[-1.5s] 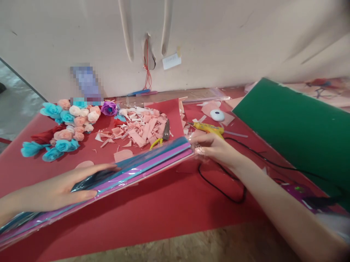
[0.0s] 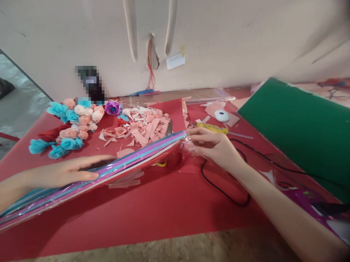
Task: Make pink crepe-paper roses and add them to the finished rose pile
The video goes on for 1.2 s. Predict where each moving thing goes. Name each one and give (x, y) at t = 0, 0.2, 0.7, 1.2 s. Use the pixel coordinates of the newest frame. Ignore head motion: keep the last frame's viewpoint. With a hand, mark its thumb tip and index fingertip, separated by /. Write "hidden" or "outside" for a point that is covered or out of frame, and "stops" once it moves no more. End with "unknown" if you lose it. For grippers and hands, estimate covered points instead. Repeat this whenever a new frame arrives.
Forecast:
plastic-wrapped pack of colored crepe paper: (101, 177) (98, 175) stops
left hand: (94, 166)/(110, 156) (95, 163)/(111, 154) (98, 164)/(113, 154) (94, 154)/(109, 154)
right hand: (188, 146)/(185, 145) (187, 146)/(185, 145) (184, 150)/(183, 149) (184, 153)/(181, 150)

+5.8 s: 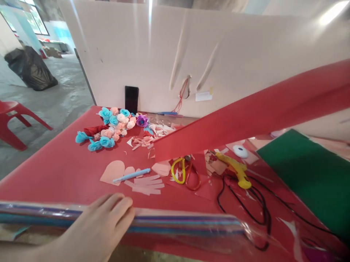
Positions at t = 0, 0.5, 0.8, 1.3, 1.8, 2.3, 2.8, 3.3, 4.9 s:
plastic-wrapped pack of colored crepe paper: (123, 222) (127, 235) (121, 240) (119, 227) (113, 194) (114, 184) (109, 187) (95, 193) (211, 109)
folded red crepe paper sheet: hidden hidden hidden (122, 178) (133, 164) stops
left hand: (114, 217)/(132, 210) (119, 243)/(138, 227) (118, 242)/(137, 230) (117, 228)/(131, 216) (139, 181)/(140, 170) (192, 217)/(200, 190) (175, 222)/(185, 205) (115, 198)/(137, 171) (172, 127)/(179, 120)

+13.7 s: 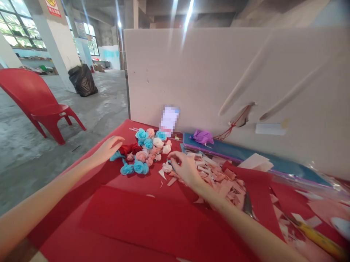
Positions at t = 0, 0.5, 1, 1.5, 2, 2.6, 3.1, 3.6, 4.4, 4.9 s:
pale pink paper rose: (167, 167) (166, 169) (158, 168) (156, 165) stops
blue paper rose: hidden hidden hidden hidden (174, 163) (166, 163) (165, 167) (168, 166) (165, 165) (166, 159)
left hand: (124, 143)/(125, 141) (115, 161)/(120, 156) (121, 176)/(128, 171) (121, 178)/(128, 173) (123, 184)/(130, 181) (123, 185)/(131, 182) (124, 185)/(132, 182) (124, 186)/(132, 185) stops
right hand: (167, 158)/(167, 156) (163, 169)/(164, 166) (157, 170)/(159, 167) (157, 163)/(158, 159) (171, 161)/(171, 157) (174, 167)/(166, 161) (166, 161)/(170, 161) (168, 166)/(169, 164) (167, 160)/(167, 157) (168, 154)/(168, 151)

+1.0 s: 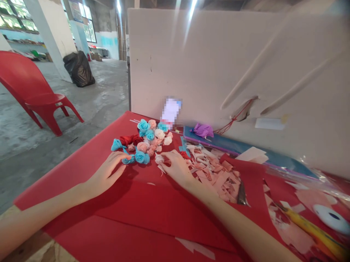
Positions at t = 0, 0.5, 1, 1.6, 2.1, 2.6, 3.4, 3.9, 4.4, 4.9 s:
blue paper rose: hidden hidden (174, 154) (167, 153) (165, 157) (168, 156) (166, 155) (167, 150) stops
left hand: (123, 164)/(131, 160) (124, 166)/(130, 162) (125, 172)/(132, 170) (126, 173)/(133, 170) (126, 173)/(134, 170) (126, 173)/(134, 173) (126, 173)/(134, 173) (126, 173)/(134, 173) (107, 143)/(113, 139) (112, 139)/(114, 135)
right hand: (158, 160)/(160, 157) (158, 153)/(159, 150) (171, 152)/(172, 148) (175, 157)/(167, 152) (167, 152)/(170, 152) (168, 156)/(170, 155) (168, 151)/(167, 149) (169, 145)/(168, 142) (167, 144)/(167, 141) (167, 142)/(167, 139)

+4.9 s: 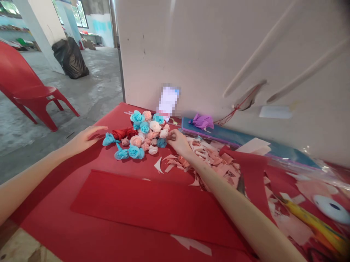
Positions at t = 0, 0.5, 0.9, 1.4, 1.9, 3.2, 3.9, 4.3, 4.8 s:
blue paper rose: (109, 139) (107, 144) (136, 174) (177, 151) (175, 138) (169, 137) (172, 137) stops
blue paper rose: (121, 154) (121, 154) (121, 154) (121, 154) (121, 154) (121, 154) (121, 154) (131, 182) (153, 183)
left hand: (102, 133)/(106, 129) (104, 136)/(103, 141) (130, 171)/(128, 169) (149, 178)/(154, 173) (115, 174)/(116, 171) (116, 173)/(118, 173) (124, 157)/(123, 152) (127, 185)/(131, 179) (144, 192)/(149, 178)
right hand: (163, 136)/(163, 132) (176, 140)/(176, 137) (154, 185)/(156, 166) (173, 155)/(172, 147) (173, 136)/(172, 133) (168, 136)/(167, 132) (186, 143)/(186, 143) (172, 180)/(168, 172) (156, 190)/(150, 180)

